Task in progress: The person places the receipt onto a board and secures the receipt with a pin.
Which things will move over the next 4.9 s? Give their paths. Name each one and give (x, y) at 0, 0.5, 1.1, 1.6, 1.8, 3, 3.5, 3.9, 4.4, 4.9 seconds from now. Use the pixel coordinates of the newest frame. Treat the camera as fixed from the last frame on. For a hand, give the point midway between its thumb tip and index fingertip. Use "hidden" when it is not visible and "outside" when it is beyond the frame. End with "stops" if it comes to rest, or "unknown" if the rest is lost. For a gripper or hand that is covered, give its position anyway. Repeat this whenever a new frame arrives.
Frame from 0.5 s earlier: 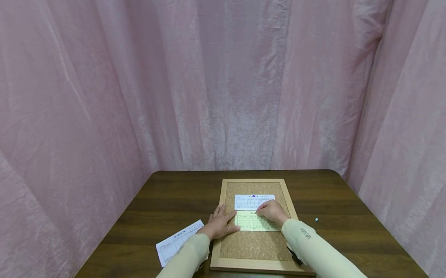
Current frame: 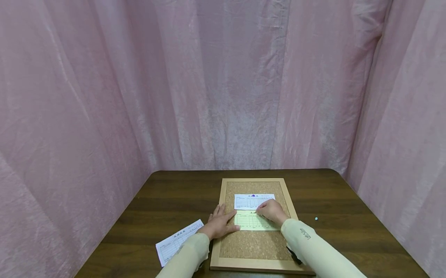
right hand: (255, 212) (255, 212) (259, 212) (264, 216) (267, 217) (276, 212) (277, 217) stops

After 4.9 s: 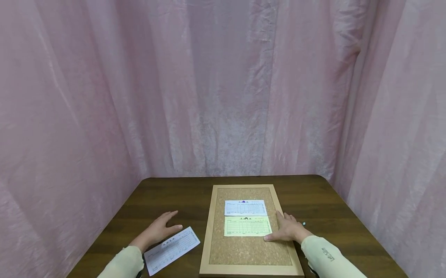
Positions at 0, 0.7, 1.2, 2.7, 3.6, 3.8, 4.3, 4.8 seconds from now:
left hand: (179, 218) (164, 227) (156, 236) (148, 251) (148, 250) (148, 251) (148, 252) (148, 247)

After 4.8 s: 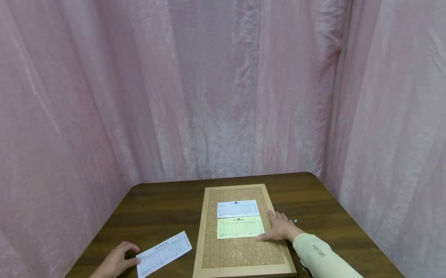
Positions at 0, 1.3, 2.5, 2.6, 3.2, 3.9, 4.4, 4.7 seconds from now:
white paper receipt: (164, 253) (162, 246) (176, 220) (178, 219) (195, 214) (212, 215) (221, 220) (227, 225)
left hand: (140, 255) (137, 240) (153, 217) (154, 216) (170, 210) (187, 210) (195, 214) (201, 217)

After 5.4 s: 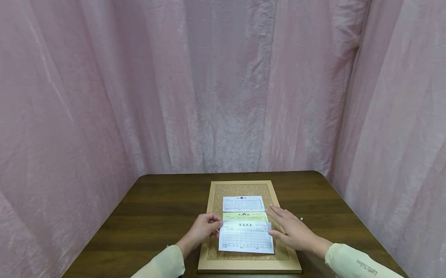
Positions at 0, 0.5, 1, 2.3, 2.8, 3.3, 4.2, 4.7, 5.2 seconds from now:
white paper receipt: (246, 236) (246, 240) (247, 243) stops
left hand: (221, 223) (221, 228) (223, 231) (220, 229) (225, 238) (224, 243) (223, 244) unknown
right hand: (265, 220) (259, 238) (258, 251) (258, 256) (258, 256) (258, 256) (258, 255) (262, 253) (265, 246)

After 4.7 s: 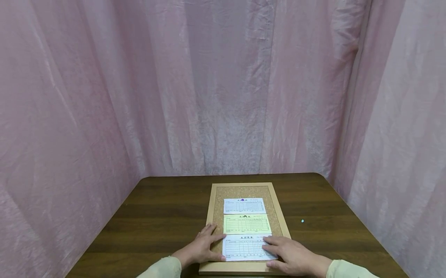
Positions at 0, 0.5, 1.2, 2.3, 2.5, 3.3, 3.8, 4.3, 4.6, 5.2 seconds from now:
right hand: (262, 254) (266, 247) (273, 224) (296, 205) (297, 206) (300, 210) (300, 214) (299, 218) stops

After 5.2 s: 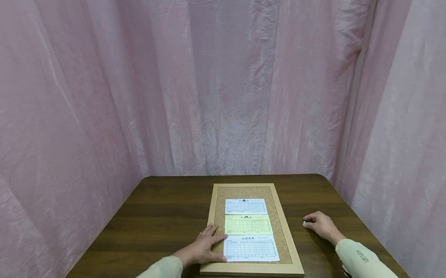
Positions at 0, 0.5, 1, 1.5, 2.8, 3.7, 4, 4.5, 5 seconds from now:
light teal push pin: (305, 222) (304, 222) (304, 222) (304, 222) (303, 220) (295, 209) (291, 207) (279, 208) (267, 215)
right hand: (301, 222) (300, 222) (300, 222) (300, 222) (300, 219) (292, 209) (288, 208) (277, 209) (264, 215)

